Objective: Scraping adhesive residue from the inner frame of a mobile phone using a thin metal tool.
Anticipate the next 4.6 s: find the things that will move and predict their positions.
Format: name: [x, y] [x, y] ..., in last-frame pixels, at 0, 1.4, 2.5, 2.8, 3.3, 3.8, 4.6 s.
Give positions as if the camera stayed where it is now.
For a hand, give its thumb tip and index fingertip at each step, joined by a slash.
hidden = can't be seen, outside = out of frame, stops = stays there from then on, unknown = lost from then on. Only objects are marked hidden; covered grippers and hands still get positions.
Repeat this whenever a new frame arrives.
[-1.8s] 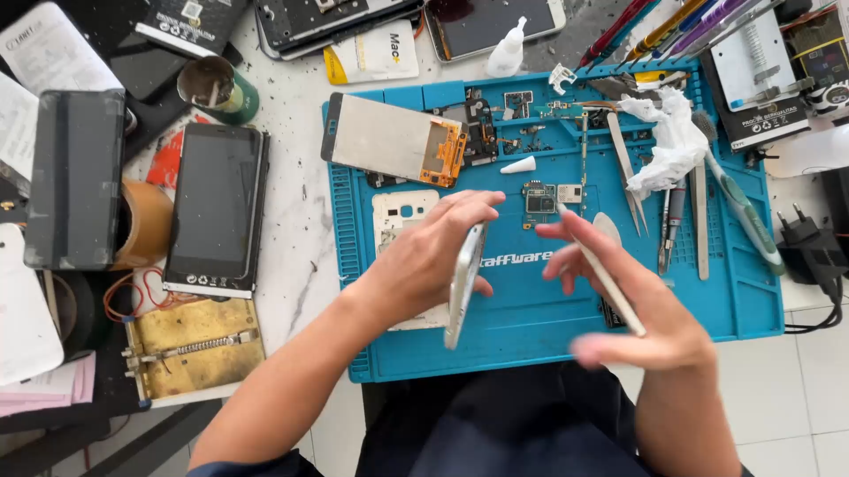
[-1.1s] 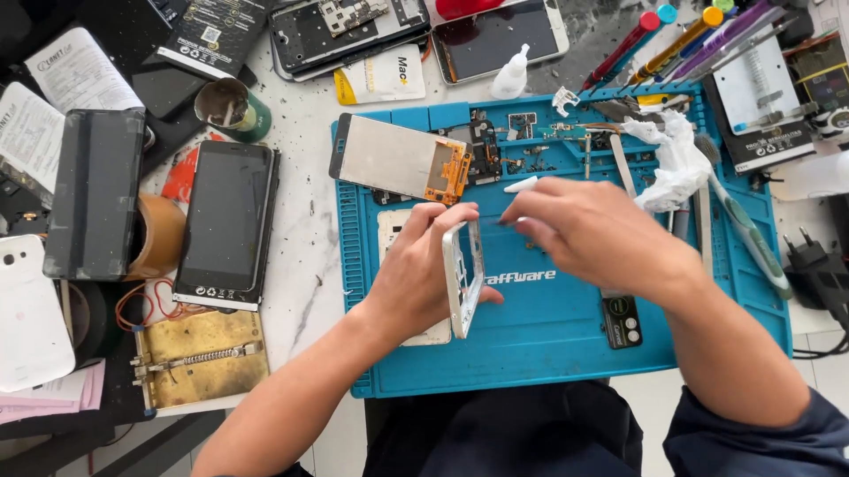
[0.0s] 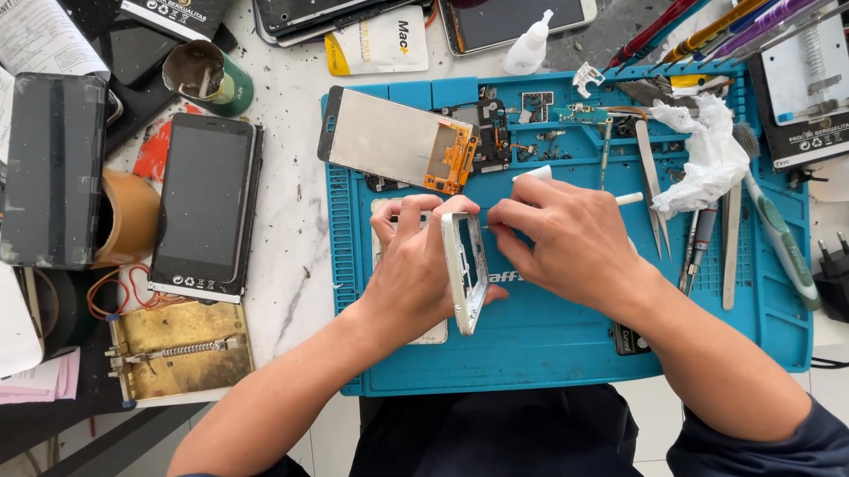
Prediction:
thin white-handled scraping knife: [584, 207] [594, 215] [590, 216] [592, 217] [594, 223] [594, 215] [584, 213]
left hand: [498, 291]/[477, 213] [491, 265]/[470, 201] [483, 261]/[468, 199] [482, 259]/[470, 200] [481, 259]/[462, 200] [488, 257]/[463, 202] [472, 256]/[456, 192]
right hand: [495, 221]/[508, 227] [492, 238]/[505, 242] [497, 234]/[498, 238] [499, 235]/[499, 239] [487, 249]/[505, 248] [489, 234]/[496, 234] [488, 223]/[479, 219]

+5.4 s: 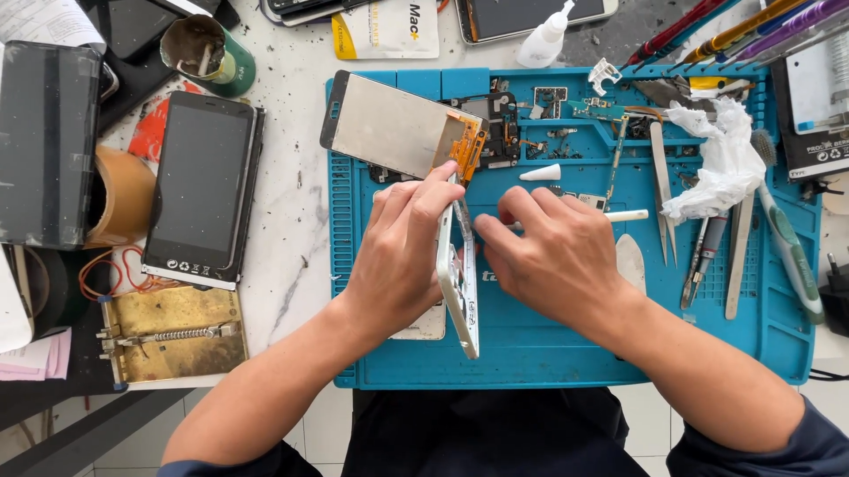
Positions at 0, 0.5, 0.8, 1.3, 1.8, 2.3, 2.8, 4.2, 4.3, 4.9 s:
silver phone inner frame: [458, 272] [460, 277] [460, 281] [461, 283] [430, 271] [434, 284] [462, 299] [458, 267] [457, 270] [452, 271]
thin white-handled scraping knife: [592, 219] [596, 222] [595, 223] [593, 216] [635, 184] [471, 297] stops
green and white toothbrush: [784, 233] [784, 233] [784, 233] [784, 233] [784, 233] [784, 233] [786, 224] [610, 304] [601, 309] [532, 262]
left hand: [473, 247]/[463, 189] [470, 242]/[465, 200] [470, 240]/[468, 203] [477, 241]/[472, 209] [489, 254]/[453, 191] [517, 313]/[487, 208] [528, 332]/[509, 223] [507, 272]/[469, 204] [508, 275]/[467, 203] [503, 274]/[463, 200]
right hand: [485, 226]/[489, 226] [487, 225]/[500, 234] [486, 227]/[500, 238] [488, 229]/[503, 238] [520, 201]/[514, 192] [632, 181]/[629, 163] [784, 237]/[795, 202] [618, 343]/[623, 298] [611, 348]/[614, 303] [540, 296]/[532, 252]

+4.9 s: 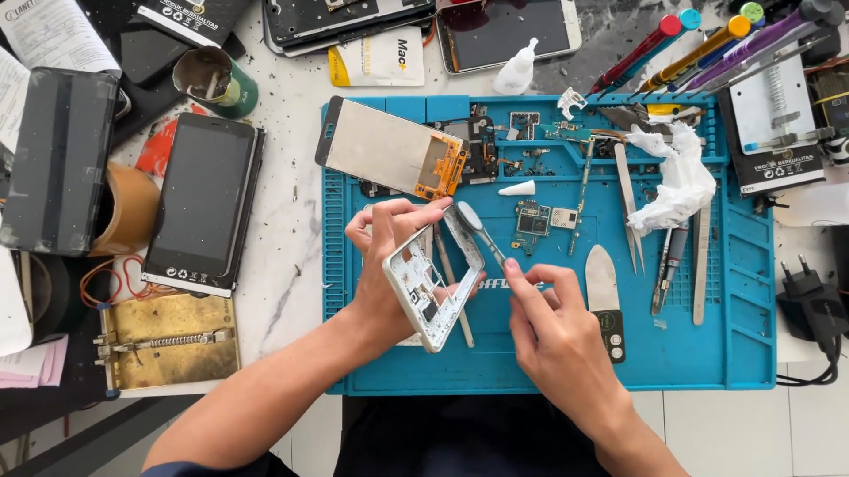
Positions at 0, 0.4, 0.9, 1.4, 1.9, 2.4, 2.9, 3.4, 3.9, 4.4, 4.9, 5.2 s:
silver phone inner frame: [434, 278] [438, 292] [438, 293] [438, 290] [432, 300] [369, 257] [369, 252] [354, 244] [346, 240] [360, 238] [368, 234] [372, 237]
thin white-handled scraping knife: [455, 294] [455, 294] [455, 294] [455, 294] [455, 294] [455, 294] [455, 294] [488, 241] [522, 186] [516, 191] [524, 193] [525, 202]
green and white toothbrush: [508, 270] [518, 291] [521, 284] [505, 282] [723, 266] [732, 254] [738, 258] stops
left hand: [482, 281]/[443, 212] [475, 276]/[449, 226] [476, 276]/[448, 233] [473, 273]/[447, 232] [482, 285]/[448, 232] [455, 316]/[417, 213] [449, 302]/[409, 207] [443, 287]/[391, 193] [435, 273]/[385, 182] [444, 273]/[400, 185] [453, 273]/[404, 188] [453, 276]/[414, 193]
right hand: [517, 302]/[507, 260] [533, 324]/[519, 289] [532, 317]/[518, 281] [513, 317]/[503, 280] [703, 311]/[728, 275] [738, 276]/[753, 247] [457, 302]/[455, 271] [483, 255]/[481, 242] [510, 222]/[480, 197] [495, 223]/[472, 203] [500, 221]/[476, 204] [495, 228]/[479, 217]

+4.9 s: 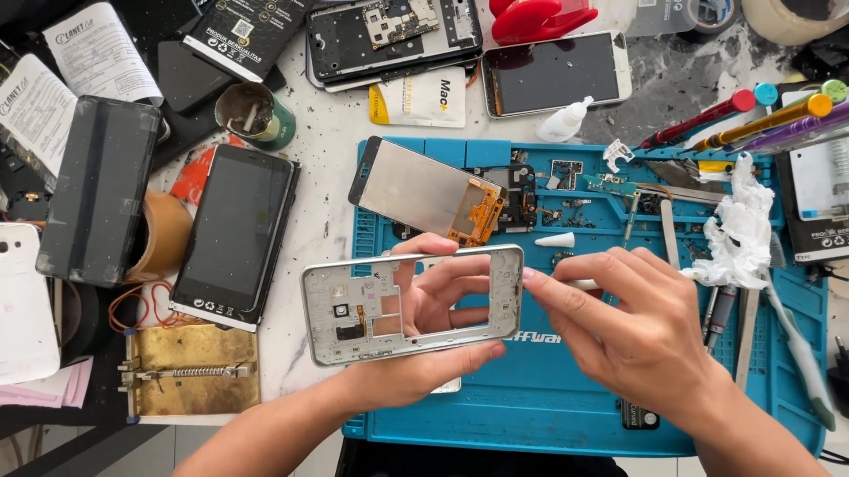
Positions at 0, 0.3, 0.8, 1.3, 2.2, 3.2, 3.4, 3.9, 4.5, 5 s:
silver phone inner frame: [413, 303] [417, 306] [419, 305] [420, 311] [422, 322] [419, 349] [425, 354] [412, 328] [420, 319] [422, 328]
thin white-handled scraping knife: [586, 284] [584, 289] [592, 284] [590, 295] [652, 293] [641, 320] [641, 317] [641, 312] [641, 305] [657, 297]
left hand: [498, 349]/[455, 260] [498, 352]/[463, 264] [503, 351]/[466, 259] [502, 355]/[468, 266] [505, 359]/[467, 279] [506, 351]/[469, 297] [512, 350]/[476, 295] [503, 351]/[457, 279] [503, 352]/[470, 272] [503, 349]/[476, 281]
right hand: [548, 292]/[525, 274] [541, 297]/[525, 286] [543, 296]/[528, 287] [542, 301]/[529, 288] [533, 309]/[532, 298] [521, 304]/[523, 292] [522, 303]/[521, 288] [535, 294]/[530, 284] [532, 303]/[526, 292] [529, 308]/[524, 298]

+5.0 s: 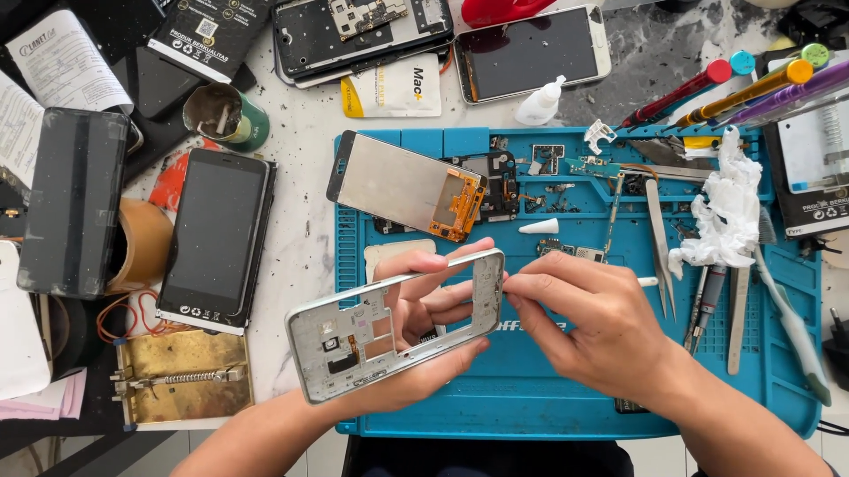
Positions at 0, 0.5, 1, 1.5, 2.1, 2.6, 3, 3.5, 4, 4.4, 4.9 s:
silver phone inner frame: [395, 326] [380, 341] [389, 350] [390, 346] [390, 358] [389, 357] [399, 360] [387, 352] [402, 367] [384, 357] [389, 339]
thin white-handled scraping knife: [637, 281] hidden hidden hidden hidden hidden hidden hidden hidden hidden [520, 285]
left hand: [482, 342]/[446, 276] [475, 320]/[410, 276] [480, 322]/[413, 288] [477, 322]/[409, 286] [474, 328]/[409, 301] [472, 321]/[406, 300] [479, 324]/[416, 302] [473, 325]/[405, 293] [475, 324]/[411, 309] [479, 327]/[401, 299] [486, 332]/[424, 276]
right hand: [509, 299]/[504, 288] [498, 312]/[476, 284] [495, 310]/[478, 285] [489, 306]/[472, 283] [494, 308]/[479, 285] [489, 310]/[477, 288] [486, 309]/[471, 290] [490, 309]/[475, 291] [486, 310]/[471, 297] [492, 308]/[471, 294] [497, 296]/[488, 289]

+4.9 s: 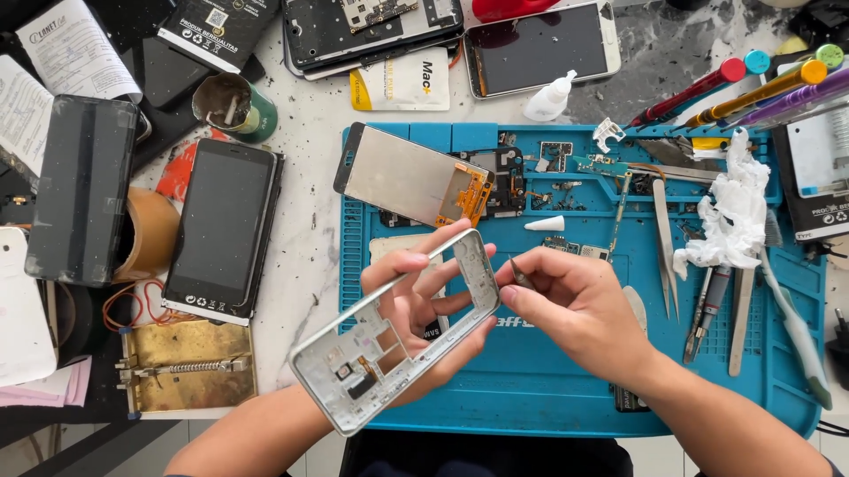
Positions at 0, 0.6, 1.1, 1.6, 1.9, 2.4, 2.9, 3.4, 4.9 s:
silver phone inner frame: [395, 331] [415, 296] [460, 333] [471, 335] [484, 328] [490, 325] [478, 314] [481, 314] [482, 308]
thin white-handled scraping knife: [525, 281] [599, 273] [600, 260] [572, 280] [562, 281] [565, 280] [544, 282] [585, 318] [596, 283]
left hand: [491, 326]/[431, 269] [474, 370]/[477, 259] [472, 433]/[525, 326] [478, 430]/[531, 335] [497, 425]/[523, 350] [494, 421]/[523, 342] [504, 392]/[477, 222] [503, 387]/[478, 225] [504, 383]/[478, 224]
right hand: [502, 292]/[493, 285] [585, 260]/[580, 251] [576, 254]/[570, 246] [528, 293]/[520, 271] [514, 296]/[506, 273] [519, 290]/[513, 271] [515, 287]/[487, 260] [554, 275]/[536, 276] [513, 271]/[501, 264]

